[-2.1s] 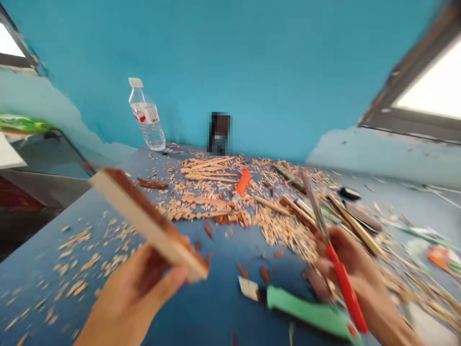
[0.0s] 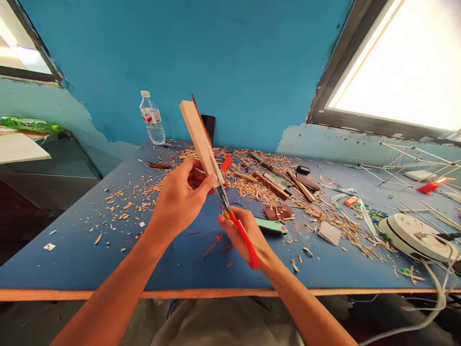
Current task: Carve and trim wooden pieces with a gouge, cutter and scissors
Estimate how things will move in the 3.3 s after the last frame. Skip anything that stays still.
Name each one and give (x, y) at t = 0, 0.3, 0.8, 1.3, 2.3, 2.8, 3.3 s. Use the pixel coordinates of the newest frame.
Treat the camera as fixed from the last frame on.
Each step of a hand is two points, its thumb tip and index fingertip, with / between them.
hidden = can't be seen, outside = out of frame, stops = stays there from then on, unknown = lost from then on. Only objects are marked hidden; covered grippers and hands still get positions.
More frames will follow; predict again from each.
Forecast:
pale wooden stick: (200, 144) (197, 137) (195, 140) (228, 151) (203, 169) (208, 183) (223, 183)
red and yellow scissors: (230, 211) (224, 209) (221, 207) (227, 216) (260, 176) (264, 182) (264, 182)
green utility knife: (264, 225) (264, 225) (264, 225) (264, 225) (264, 225) (255, 212) (248, 224)
left hand: (219, 174)/(213, 171) (215, 173)/(210, 168) (213, 173)/(210, 171) (229, 188)/(227, 187) (198, 183)/(212, 182) (209, 204)/(214, 197) (230, 212)/(227, 194)
right hand: (218, 218)/(228, 228) (212, 220)/(224, 227) (205, 208)/(221, 225) (204, 199)/(206, 201) (262, 190)/(265, 193) (254, 213)/(248, 208) (246, 232)/(243, 214)

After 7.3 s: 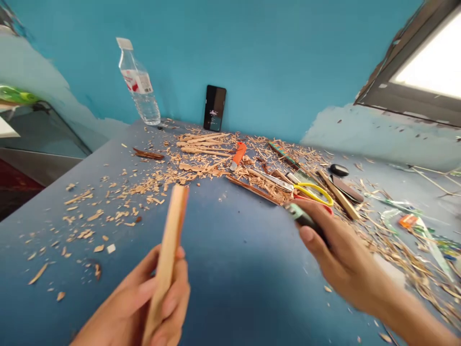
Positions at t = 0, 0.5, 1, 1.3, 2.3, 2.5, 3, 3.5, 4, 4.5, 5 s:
pale wooden stick: hidden (210, 268) (215, 228) (188, 260) hidden hidden outside outside outside (194, 328) outside
green utility knife: (306, 221) (266, 313) (258, 187) (310, 163) (293, 333) (364, 311) (282, 318) (310, 178) (258, 289) (297, 273) (311, 268)
right hand: (295, 227)/(286, 210) outside/(256, 277) (257, 189)/(268, 186) (293, 173)/(298, 171) outside/(235, 328) unknown

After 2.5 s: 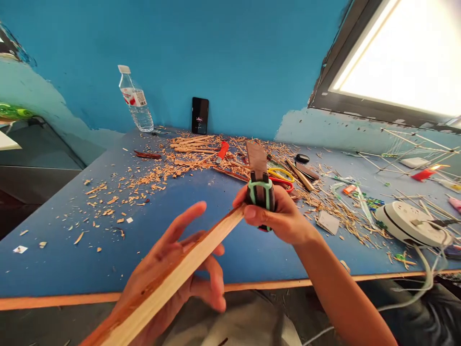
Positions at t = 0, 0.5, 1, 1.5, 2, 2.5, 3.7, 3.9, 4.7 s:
pale wooden stick: (180, 274) (208, 231) (212, 240) (203, 236) (196, 228) (197, 227) (222, 221) (221, 208) hidden
green utility knife: (261, 190) (242, 223) (264, 157) (232, 223) (256, 213) (270, 217) (261, 228) (257, 221) (258, 126)
left hand: (194, 244)/(211, 225) (233, 238)/(227, 245) (230, 237)/(232, 241) (228, 241)/(221, 236) (199, 213)/(207, 210) (209, 219)/(199, 221) (244, 235)/(235, 226) (242, 217)/(233, 214) unknown
right hand: (240, 212)/(233, 209) (241, 224)/(245, 223) (256, 161)/(263, 169) (241, 215)/(239, 211) (244, 218)/(254, 225) (278, 228)/(274, 224) (262, 229)/(262, 229) (255, 214)/(257, 217) (252, 134)/(258, 131)

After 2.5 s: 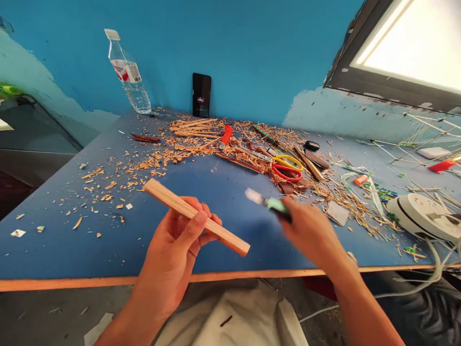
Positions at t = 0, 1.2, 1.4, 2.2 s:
pale wooden stick: (197, 217) (226, 213) (226, 198) hidden
green utility knife: (278, 207) (274, 221) (269, 214) (267, 103)
left hand: (210, 209)/(200, 210) (252, 228)/(240, 217) (250, 207)/(238, 204) unknown
right hand: (284, 218)/(279, 214) (268, 220)/(269, 220) (261, 204)/(263, 206) (259, 115)/(266, 112)

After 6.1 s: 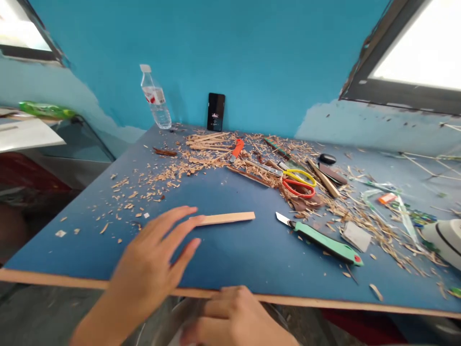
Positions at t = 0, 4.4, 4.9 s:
pale wooden stick: (218, 219) hidden (230, 221)

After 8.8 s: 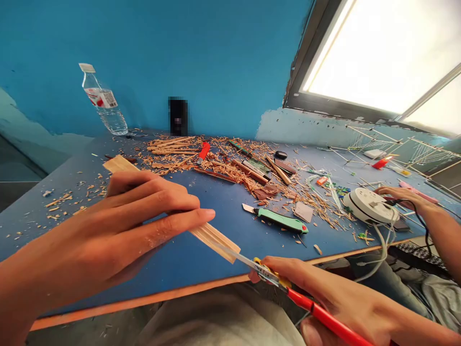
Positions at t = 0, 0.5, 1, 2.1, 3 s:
pale wooden stick: hidden (185, 206) (236, 101) (201, 114) (153, 128)
red and yellow scissors: (282, 285) (279, 292) (293, 252) (206, 182) (207, 227)
right hand: outside/(255, 274) (289, 325)/(278, 314) (265, 267)/(269, 273) (188, 190)/(189, 188) (193, 256)/(205, 245)

